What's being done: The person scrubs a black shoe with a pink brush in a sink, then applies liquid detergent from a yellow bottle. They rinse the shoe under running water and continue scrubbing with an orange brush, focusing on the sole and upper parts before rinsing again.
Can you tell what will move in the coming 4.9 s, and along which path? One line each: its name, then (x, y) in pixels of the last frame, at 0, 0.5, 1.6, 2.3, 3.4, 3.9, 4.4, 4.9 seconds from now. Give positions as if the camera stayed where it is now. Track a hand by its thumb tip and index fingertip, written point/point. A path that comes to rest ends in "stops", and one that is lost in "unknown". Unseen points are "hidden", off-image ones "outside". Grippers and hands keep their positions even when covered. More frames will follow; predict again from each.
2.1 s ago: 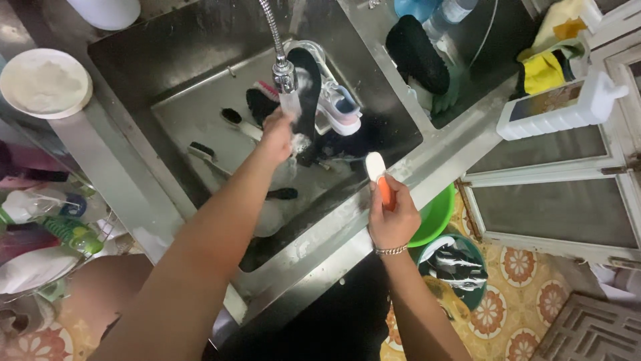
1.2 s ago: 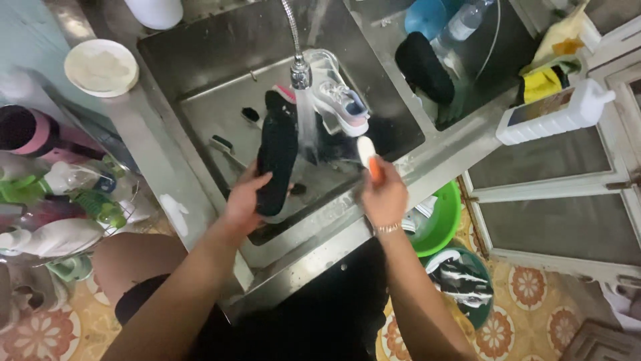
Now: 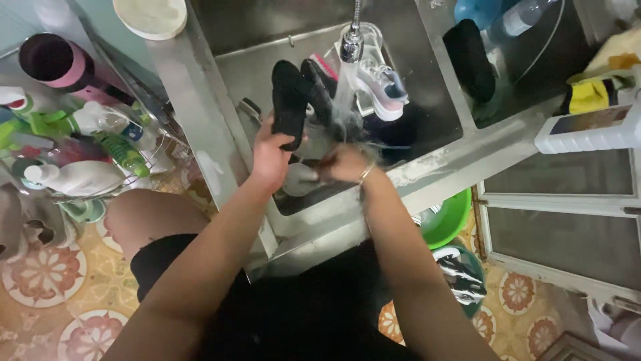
black insole: (288, 104) (288, 115) (340, 172) (351, 166) (340, 127) (358, 70) (374, 58) (350, 95)
orange and white scrub brush: (319, 170) hidden (357, 188) (332, 204) hidden (356, 161) stops
left hand: (290, 139)/(288, 110) (298, 149)/(290, 124) (327, 213)/(334, 169) (330, 212)/(335, 166) (328, 174)/(324, 132) (330, 117)/(321, 101) (324, 101)/(322, 116) (324, 100)/(324, 111)
right hand: (320, 168)/(321, 164) (305, 172)/(309, 171) (342, 202)/(352, 195) (339, 207)/(348, 199) (355, 122)/(351, 137) (367, 66)/(359, 69) (375, 61)/(373, 61) (359, 85)/(360, 86)

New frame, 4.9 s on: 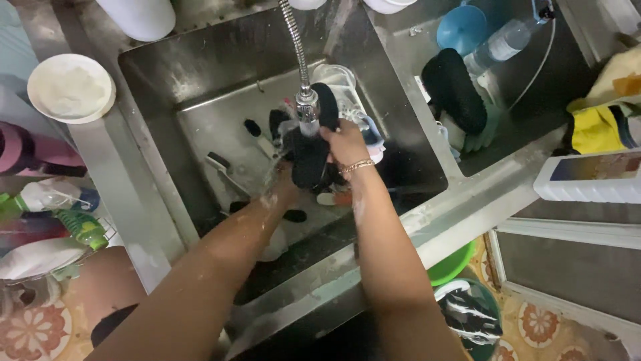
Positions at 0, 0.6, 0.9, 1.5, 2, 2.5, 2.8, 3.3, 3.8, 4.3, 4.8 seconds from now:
black insole: (316, 138) (369, 133) (358, 187) (314, 203) (305, 203) (294, 200) hidden hidden hidden hidden hidden
black shoe: (285, 135) (266, 151) (258, 116) (294, 104) (286, 105) (296, 115) (319, 125) (312, 127) (335, 169) (302, 160) (305, 145)
left hand: (290, 142)/(293, 151) (247, 161)/(271, 153) (229, 135)/(262, 124) (253, 123)/(271, 141) (246, 123)/(268, 132) (258, 131)/(283, 140) (285, 146)/(289, 166) (278, 138)/(300, 146) (304, 162)/(315, 165) (278, 158)/(263, 151) (287, 158)/(291, 167)
right hand: (323, 128)/(326, 127) (370, 118)/(352, 119) (356, 186)/(354, 160) (291, 185)/(314, 161) (288, 234)/(307, 204) (295, 214)/(306, 210) (315, 183)/(321, 191) (308, 194)/(323, 187) (369, 167)/(349, 160) (299, 149)/(299, 151) (297, 145)/(300, 141)

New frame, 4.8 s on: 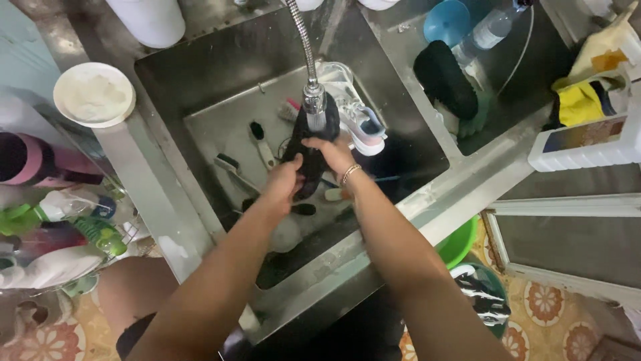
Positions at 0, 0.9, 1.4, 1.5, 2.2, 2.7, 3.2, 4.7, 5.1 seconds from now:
black shoe: (312, 143) (317, 124) (338, 109) (338, 110) (333, 112) (335, 120) (341, 115) (336, 124) (320, 133)
left hand: (298, 156)/(301, 165) (293, 125)/(305, 127) (312, 113)/(304, 118) (319, 120)/(310, 122) (313, 115)/(317, 120) (306, 113)/(312, 134) (322, 112)/(326, 118) (332, 108)/(323, 124) (345, 162)/(327, 161)
right hand: (307, 142)/(309, 139) (325, 114)/(324, 110) (345, 100)/(352, 105) (344, 99)/(353, 105) (328, 108)/(349, 88) (326, 118)/(353, 101) (343, 108)/(358, 97) (342, 112)/(334, 113) (332, 107)/(317, 120)

